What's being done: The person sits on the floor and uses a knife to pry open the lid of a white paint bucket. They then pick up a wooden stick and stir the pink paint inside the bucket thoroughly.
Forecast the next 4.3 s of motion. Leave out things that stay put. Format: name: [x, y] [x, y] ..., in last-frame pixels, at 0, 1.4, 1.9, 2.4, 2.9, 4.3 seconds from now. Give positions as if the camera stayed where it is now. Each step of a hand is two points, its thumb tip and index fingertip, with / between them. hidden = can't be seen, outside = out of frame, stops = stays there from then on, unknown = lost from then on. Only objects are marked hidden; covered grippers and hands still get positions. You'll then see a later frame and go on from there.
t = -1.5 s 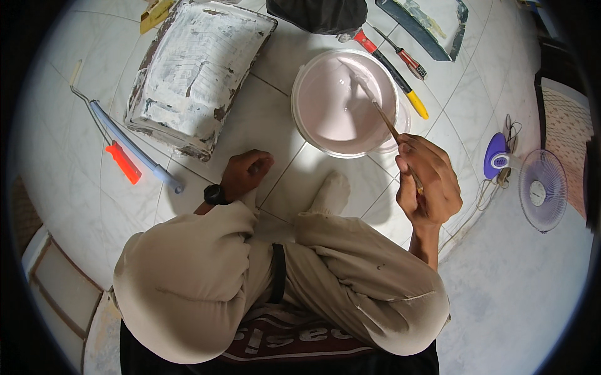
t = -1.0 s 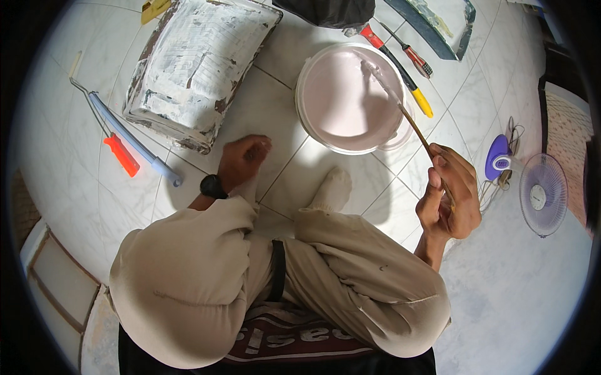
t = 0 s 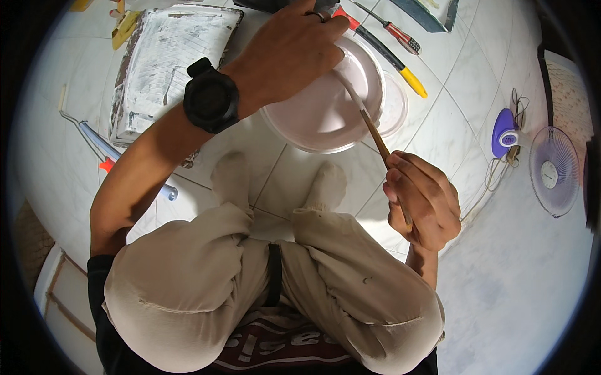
wooden stirring stick: [373, 131] [374, 154] [378, 172] [381, 173] [372, 170] [379, 167]
left hand: [331, 63]/[315, 64] [335, 52]/[329, 44] [333, 39]/[327, 37] [337, 39]/[329, 36] [323, 44]/[324, 38] [377, 104]/[375, 96]
right hand: [376, 174]/[392, 176] [374, 194]/[388, 192] [366, 204]/[383, 202] [360, 203]/[380, 206] [353, 208]/[372, 200] [352, 210]/[369, 202]

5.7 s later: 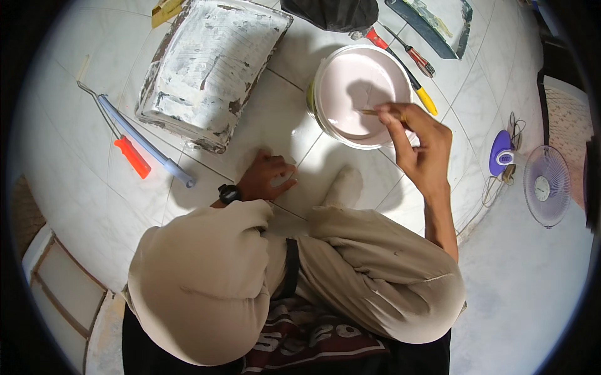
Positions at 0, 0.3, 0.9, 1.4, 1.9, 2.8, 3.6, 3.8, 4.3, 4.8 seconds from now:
wooden stirring stick: [372, 112] [380, 75] [397, 105] [367, 77] [370, 77] hidden hidden hidden hidden hidden
left hand: [293, 183]/[292, 173] [294, 179]/[294, 168] [296, 177]/[295, 168] [295, 176]/[294, 167] [294, 174]/[293, 167] [294, 173]/[293, 166] [287, 170]/[290, 164] [291, 169]/[293, 163] stops
right hand: [386, 115]/[384, 107] [398, 87]/[396, 79] [425, 120]/[423, 111] [398, 96]/[394, 96] [399, 102]/[396, 106] [396, 106]/[395, 108] [383, 102]/[378, 96] [371, 88]/[366, 79] [387, 84]/[387, 83] [401, 111]/[396, 110]

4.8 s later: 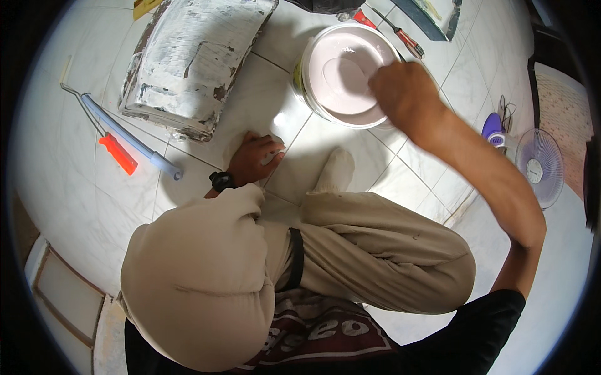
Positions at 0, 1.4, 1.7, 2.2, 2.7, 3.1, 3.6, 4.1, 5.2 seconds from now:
wooden stirring stick: hidden [359, 49] [356, 53] [376, 72] [357, 81] [371, 59] hidden hidden [367, 59]
right hand: [390, 89]/[385, 89] [391, 69]/[385, 67] [383, 60]/[383, 60] [393, 89]/[392, 91] [389, 87]/[387, 87] [393, 79]/[392, 81] [389, 97]/[388, 99] [375, 89]/[374, 91] [394, 78]/[392, 77]

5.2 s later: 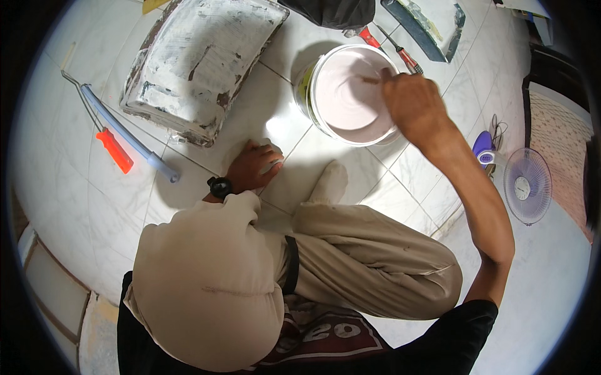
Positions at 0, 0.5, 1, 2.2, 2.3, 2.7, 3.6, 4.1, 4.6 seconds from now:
wooden stirring stick: [372, 80] hidden hidden hidden [365, 68] [372, 71] hidden hidden [368, 72]
right hand: [395, 100]/[394, 99] [391, 118]/[388, 113] [381, 110]/[380, 105] [380, 95]/[382, 96] [381, 78]/[384, 83] [390, 85]/[386, 82] [384, 116]/[387, 119] [376, 108]/[375, 103] [382, 83]/[385, 83]

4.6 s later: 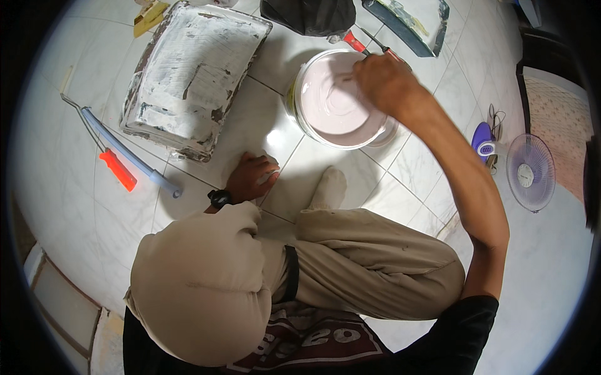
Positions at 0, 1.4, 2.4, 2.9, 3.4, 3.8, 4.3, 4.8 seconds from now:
wooden stirring stick: [348, 74] [338, 68] [357, 76] [371, 97] [362, 106] [354, 98] [345, 87] [357, 78]
wooden stirring stick: hidden [340, 72] [358, 81] [369, 111] [363, 114] [357, 104] [349, 92] [345, 80]
left hand: [274, 175]/[275, 170] [275, 174]/[275, 169] [275, 175]/[275, 169] [273, 176]/[274, 170] [275, 176]/[275, 169] [274, 176]/[273, 170] [310, 104]/[315, 85] [340, 86]/[344, 77]
right hand: [364, 84]/[367, 83] [360, 79]/[362, 82] [373, 91]/[374, 93] [414, 122]/[423, 135] [387, 114]/[391, 116] [375, 108]/[377, 109] [366, 90]/[365, 89] [360, 88]/[356, 84]

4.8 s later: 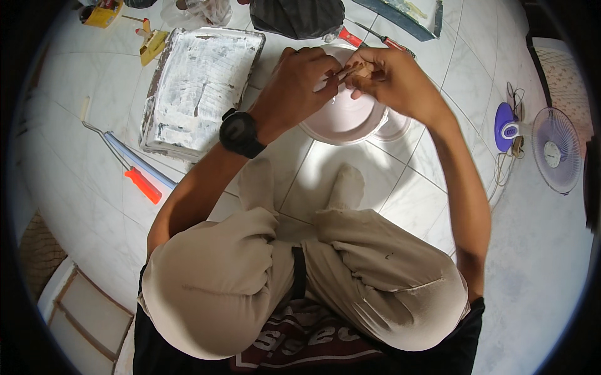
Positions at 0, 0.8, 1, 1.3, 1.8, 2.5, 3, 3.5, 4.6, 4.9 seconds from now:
wooden stirring stick: [349, 71] [366, 102] [372, 71] [364, 82] [361, 105] [360, 109] [358, 77] [374, 103] [358, 118] [358, 97]
wooden stirring stick: [338, 75] [309, 77] [313, 55] [317, 65] [309, 91] [310, 94] [318, 70] [317, 80] [318, 82] [313, 73]
left hand: [334, 82]/[337, 72] [310, 77]/[314, 71] [316, 65]/[320, 60] [317, 71]/[319, 66] [312, 88]/[314, 84] [311, 87]/[310, 81] [319, 77]/[319, 70] [320, 86]/[322, 82] [320, 84]/[320, 81] [322, 73]/[324, 69]
right hand: [355, 80]/[350, 77] [367, 102]/[366, 101] [370, 81]/[367, 79] [372, 85]/[369, 81] [364, 106]/[362, 105] [362, 105]/[358, 104] [361, 82]/[359, 79] [369, 107]/[367, 103] [355, 115]/[354, 111] [360, 100]/[360, 97]

